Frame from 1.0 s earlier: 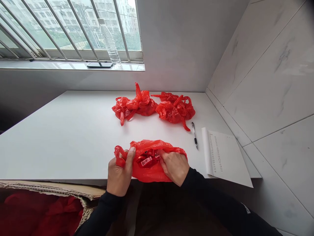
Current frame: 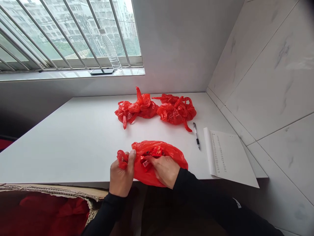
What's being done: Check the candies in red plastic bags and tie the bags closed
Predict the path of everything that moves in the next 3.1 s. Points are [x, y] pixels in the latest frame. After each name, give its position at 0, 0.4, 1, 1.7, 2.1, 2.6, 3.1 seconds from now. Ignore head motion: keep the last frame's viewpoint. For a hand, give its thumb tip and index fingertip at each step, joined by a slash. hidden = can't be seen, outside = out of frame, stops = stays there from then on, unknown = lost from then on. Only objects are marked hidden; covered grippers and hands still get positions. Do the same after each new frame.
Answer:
red plastic bag of candies: [154, 161] [152, 162] [160, 167] [156, 169] [157, 178] [151, 172] [158, 172]
left hand: [137, 152]/[132, 167] [133, 150]/[130, 159] [141, 148]/[133, 154] [155, 151]/[155, 136] [163, 155]/[156, 169] [158, 155]/[154, 158] [144, 161]/[159, 147]
right hand: [156, 167]/[146, 158] [168, 163]/[157, 151] [179, 150]/[170, 144] [167, 151]/[154, 151] [157, 160]/[148, 144] [159, 159]/[152, 151] [159, 154]/[151, 154]

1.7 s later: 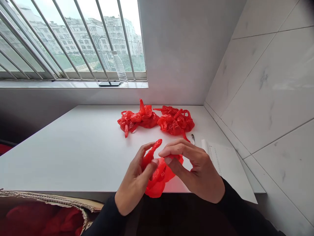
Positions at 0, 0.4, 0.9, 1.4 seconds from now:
red plastic bag of candies: [158, 174] [159, 183] [154, 178] [159, 181]
left hand: [157, 159]/[157, 145] [164, 163]/[158, 176] [160, 163]/[156, 166] [146, 169]/[161, 156]
right hand: [169, 158]/[158, 157] [160, 166]/[152, 152] [161, 166]/[155, 159] [160, 162]/[152, 162]

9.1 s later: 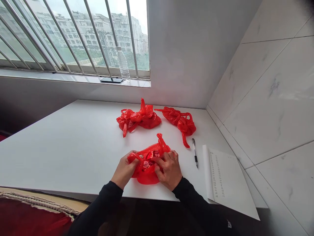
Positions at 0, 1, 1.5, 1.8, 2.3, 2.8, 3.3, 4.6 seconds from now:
red plastic bag of candies: [149, 165] [147, 169] [152, 167] [153, 170] [156, 168] [156, 178] [165, 193] [159, 217]
left hand: [145, 159]/[141, 159] [142, 158]/[140, 160] [150, 161]/[150, 156] [151, 164]/[152, 147] [148, 163]/[151, 146] [152, 168]/[153, 153] [163, 183]/[161, 161] unknown
right hand: [159, 162]/[155, 158] [154, 171]/[147, 162] [161, 172]/[163, 177] [164, 175]/[167, 184] [165, 154]/[169, 139] [156, 177]/[144, 172] [166, 168]/[155, 164] [167, 172]/[158, 151]

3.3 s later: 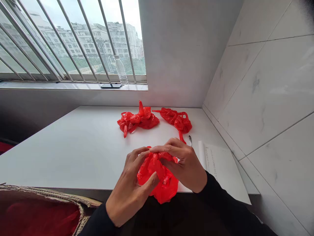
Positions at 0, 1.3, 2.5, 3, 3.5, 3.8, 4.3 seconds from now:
red plastic bag of candies: [159, 176] [152, 190] [154, 191] [151, 184] [158, 167] [155, 170] [168, 174]
right hand: [160, 157]/[150, 152] [160, 159]/[152, 142] [156, 158]/[148, 159] [159, 157]/[156, 160] [182, 143]/[181, 146] [181, 151]/[182, 150] [187, 154]/[189, 154]

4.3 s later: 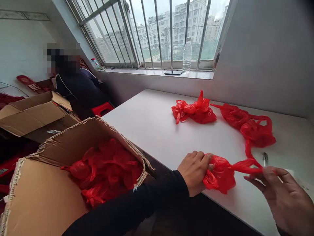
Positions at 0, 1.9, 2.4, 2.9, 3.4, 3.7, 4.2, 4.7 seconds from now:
red plastic bag of candies: [182, 111] [182, 111] [182, 111] [182, 111] [184, 106] [186, 120] [186, 142] [184, 141]

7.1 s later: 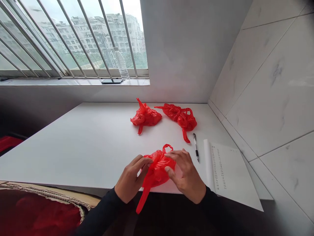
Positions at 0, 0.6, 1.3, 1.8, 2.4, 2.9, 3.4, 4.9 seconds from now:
red plastic bag of candies: [158, 169] [161, 171] [161, 170] [159, 170] [159, 172] [157, 172] [155, 172] [152, 179]
left hand: [147, 164]/[153, 164] [151, 169]/[155, 158] [147, 168]/[143, 166] [139, 175]/[136, 170] [140, 175]/[133, 178] [136, 168]/[141, 170] [139, 168]/[145, 160] [128, 167]/[129, 180]
right hand: [169, 168]/[165, 159] [176, 166]/[177, 164] [176, 165]/[176, 158] [193, 165]/[198, 167] [206, 159]/[198, 167] [208, 165]/[201, 157] unknown

